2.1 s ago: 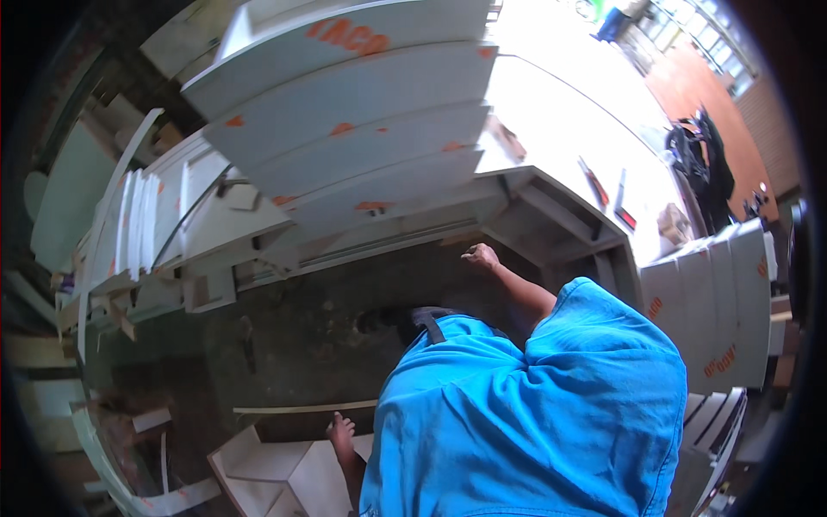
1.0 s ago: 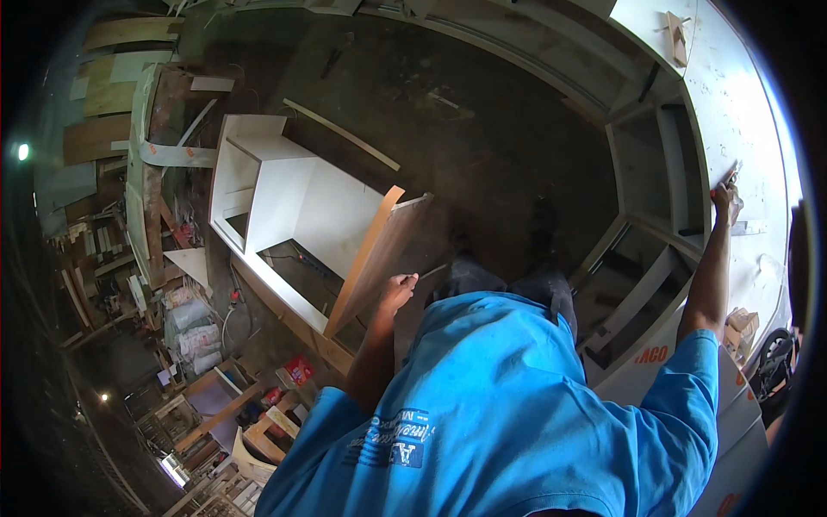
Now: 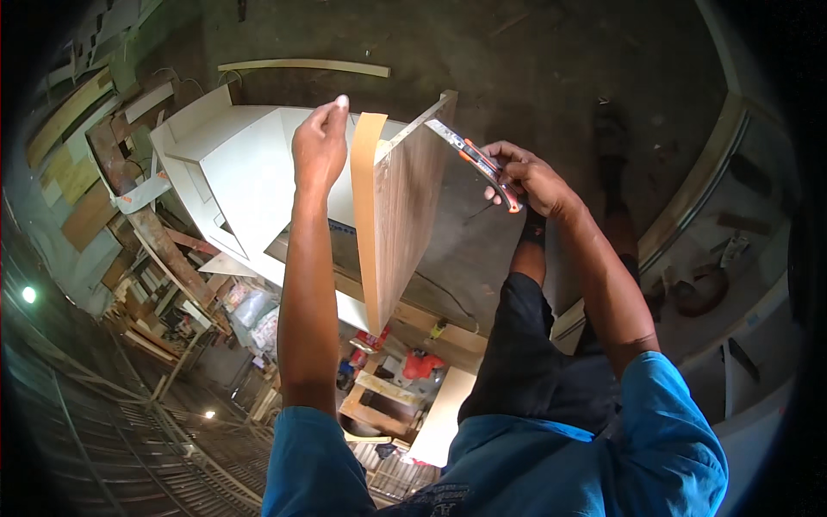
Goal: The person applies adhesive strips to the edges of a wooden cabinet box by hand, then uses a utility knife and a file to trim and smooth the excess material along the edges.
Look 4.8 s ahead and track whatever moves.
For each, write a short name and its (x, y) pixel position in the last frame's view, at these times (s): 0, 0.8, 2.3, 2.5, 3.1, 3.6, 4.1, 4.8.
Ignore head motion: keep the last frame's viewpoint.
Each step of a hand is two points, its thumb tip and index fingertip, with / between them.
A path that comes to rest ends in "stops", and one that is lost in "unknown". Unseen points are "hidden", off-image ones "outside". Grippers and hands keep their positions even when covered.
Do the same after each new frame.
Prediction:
orange and black utility knife: (478, 160) (416, 162) (459, 220) (538, 194) (528, 172) (412, 207) (376, 220) (644, 217)
wood-tone edge banding strip: (366, 213) (363, 235) (360, 233) (368, 238) (385, 218) (381, 233) (384, 241) (370, 274)
left hand: (341, 102)/(340, 107) (409, 77)/(383, 120) (397, 66)/(376, 112) (375, 110)/(359, 132) (366, 217)/(355, 196) (383, 125)/(370, 122) (378, 128)/(367, 127) (314, 154)/(322, 141)
right hand: (495, 166)/(474, 152) (404, 156)/(397, 165) (468, 218)/(463, 225) (550, 196)/(543, 202) (548, 182)/(562, 190) (423, 182)/(423, 193) (379, 187)/(383, 201) (642, 192)/(636, 193)

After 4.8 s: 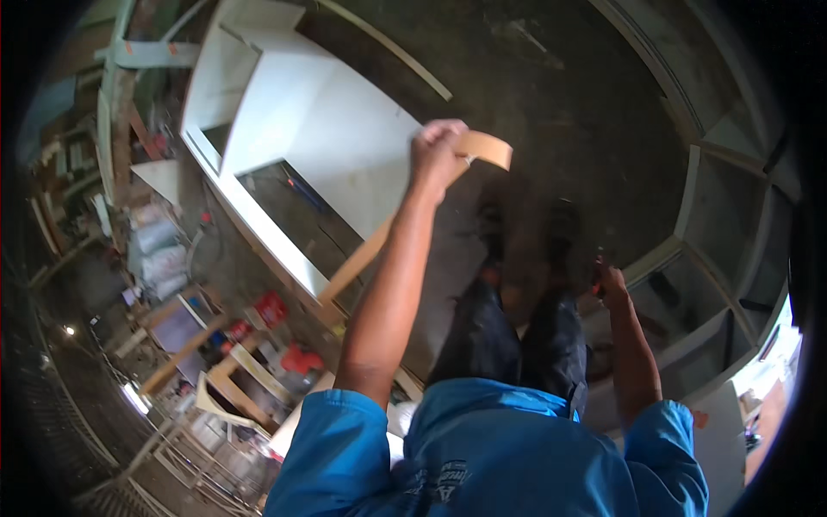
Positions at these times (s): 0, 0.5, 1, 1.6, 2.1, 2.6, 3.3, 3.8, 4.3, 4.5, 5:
orange and black utility knife: (600, 274) (642, 295) (589, 204) (644, 322) (714, 204) (763, 335) (769, 295) (583, 231) (319, 395) (296, 384) (256, 321)
metal try square with red handle: hidden hidden hidden hidden (778, 340) hidden hidden (562, 198) (318, 405) (297, 390) (249, 351)
left hand: (461, 130)/(466, 126) (518, 273)/(517, 266) (433, 328)/(437, 329) (393, 253)/(394, 265) (477, 177)/(462, 195) (401, 99)/(393, 124) (447, 277)/(449, 287) (428, 339)/(439, 331) (339, 415)/(341, 396) (318, 394)/(321, 381) (251, 368)/(259, 361)
right hand: (595, 265)/(590, 264) (633, 279)/(635, 282) (579, 219)/(587, 207) (630, 320)/(628, 325) (706, 217)/(705, 214) (768, 329)/(767, 331) (769, 281)/(777, 288) (550, 246)/(562, 212) (325, 411)/(321, 391) (300, 398)/(300, 384) (253, 333)/(260, 321)

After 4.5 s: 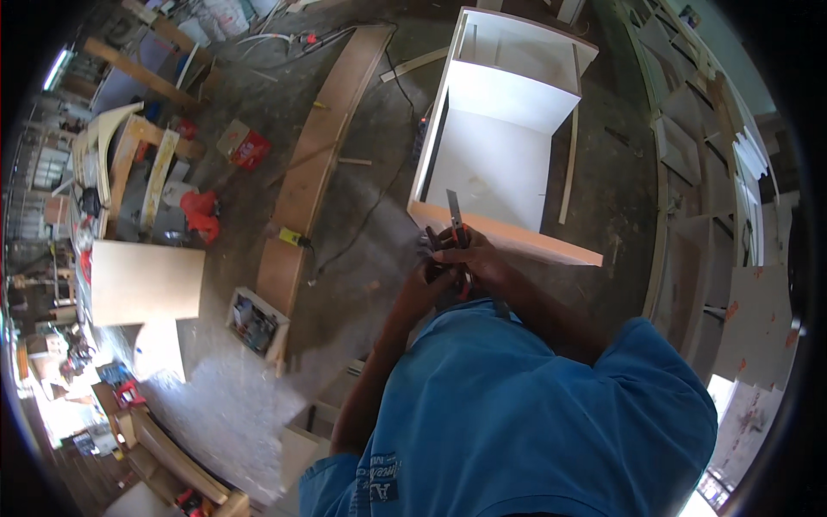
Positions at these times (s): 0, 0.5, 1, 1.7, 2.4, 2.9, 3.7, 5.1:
orange and black utility knife: (460, 239) (466, 158) (425, 223) (423, 260) (399, 264) (395, 262) (370, 262) (392, 248)
metal try square with red handle: (434, 243) (412, 154) (416, 163) (416, 211) (420, 224) (418, 224) (417, 226) (420, 233)
left hand: (453, 271)/(449, 264) (372, 161)/(380, 169) (393, 147)/(398, 151) (432, 175)/(438, 191) (444, 210)/(452, 208) (445, 211)/(454, 199) (442, 210)/(454, 202) (444, 219)/(462, 200)
right hand: (439, 253)/(439, 242) (447, 156)/(452, 160) (404, 218)/(411, 222) (435, 253)/(432, 251) (413, 257)/(411, 256) (406, 254)/(404, 254) (377, 251)/(377, 251) (397, 239)/(396, 245)

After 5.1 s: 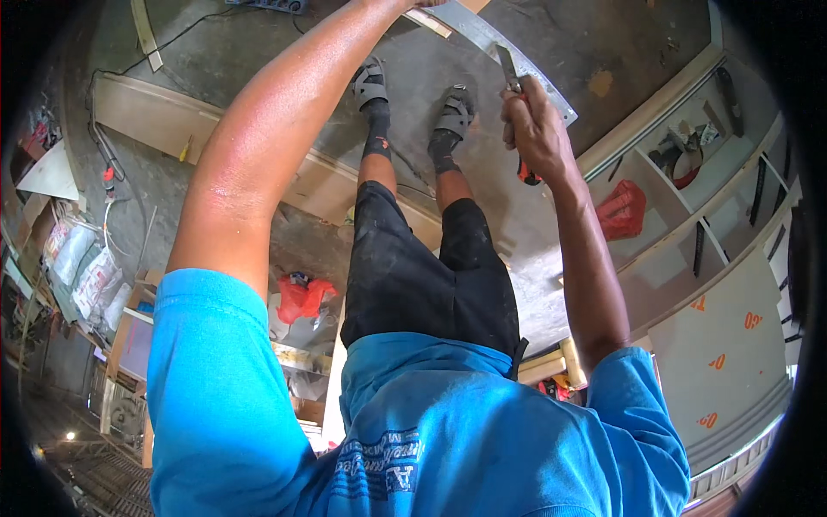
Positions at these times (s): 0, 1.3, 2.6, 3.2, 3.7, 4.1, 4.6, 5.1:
orange and black utility knife: (519, 110) (465, 31) (475, 38) (457, 22) (453, 26) (453, 27) (458, 30) (474, 35)
metal try square with red handle: (485, 36) (462, 10) (460, 14) (461, 10) (464, 11) (462, 12) (463, 14) (479, 23)
right hand: (508, 92)/(509, 95) (452, 34)/(464, 30) (483, 53)/(485, 43) (462, 36)/(471, 29) (461, 38)/(469, 31) (459, 39)/(466, 30) (466, 39)/(471, 30) (486, 50)/(490, 42)

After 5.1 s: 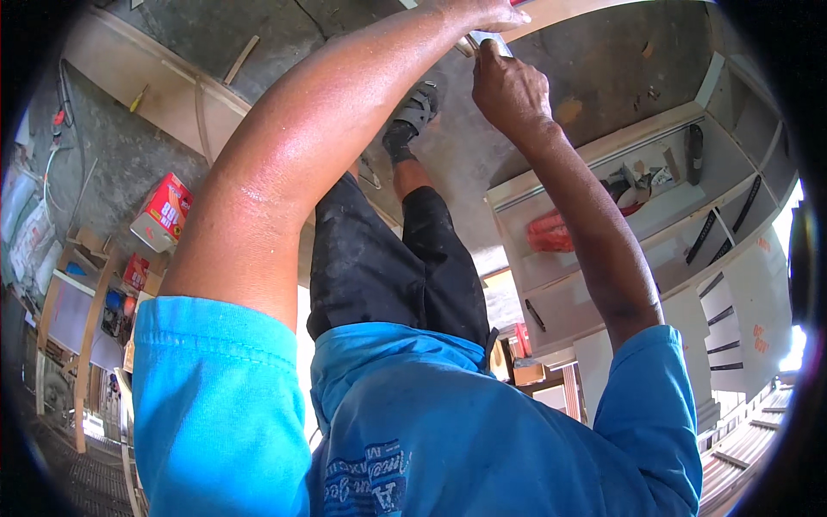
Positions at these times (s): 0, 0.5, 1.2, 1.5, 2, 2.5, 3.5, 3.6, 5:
orange and black utility knife: (479, 49) (525, 120) (478, 49) (479, 50) (514, 114) (503, 151) (564, 81) (594, 96) hidden
metal try square with red handle: (487, 37) (494, 53) (490, 37) (490, 38) (500, 55) (542, 21) (223, 124) (219, 126) hidden
left hand: (525, 16)/outside (525, 11)/outside (524, 15)/outside (523, 15)/outside (526, 15)/outside outside (160, 133)/(165, 126) (156, 137)/(161, 134) unknown
right hand: (486, 67)/(491, 60) (522, 125)/(527, 121) (484, 62)/(492, 55) (488, 69)/(492, 60) (518, 124)/(519, 115) (487, 120)/(493, 120) (595, 42)/(592, 53) (630, 61)/(625, 69) unknown

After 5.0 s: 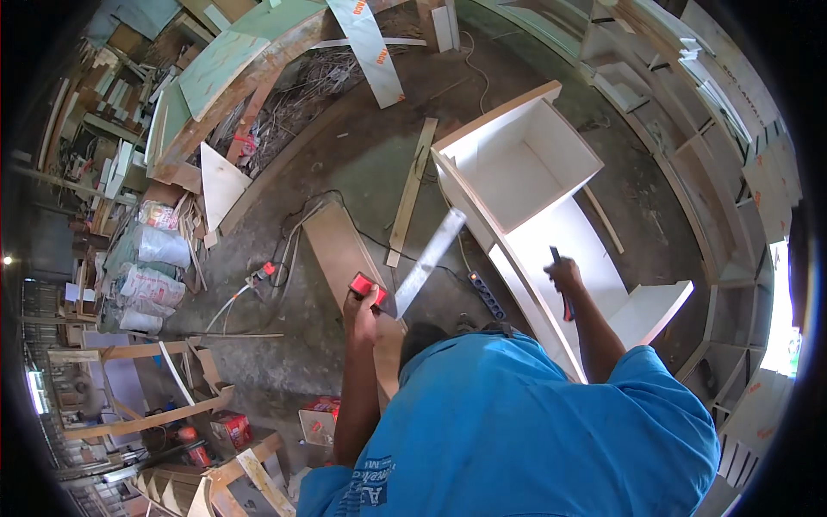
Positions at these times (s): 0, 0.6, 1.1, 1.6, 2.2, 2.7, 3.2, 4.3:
orange and black utility knife: (562, 282) (436, 138) (427, 61) (442, 31) (418, 83) (408, 108) (406, 115) (395, 119)
metal try square with red handle: (413, 278) (408, 132) (387, 53) (424, 5) (474, 66) (443, 137) (438, 146) (434, 142)
left hand: (373, 286)/(374, 286) (372, 132)/(377, 135) (367, 38)/(378, 56) (413, 3)/outside (480, 55)/(496, 60) (457, 140)/(465, 152) (449, 150)/(453, 160) (444, 153)/(452, 163)
right hand: (545, 270)/(550, 274) (428, 144)/(432, 111) (417, 60)/(420, 54) (436, 19)/(436, 26) (432, 76)/(431, 81) (418, 118)/(419, 118) (417, 126)/(417, 126) (403, 137)/(400, 136)

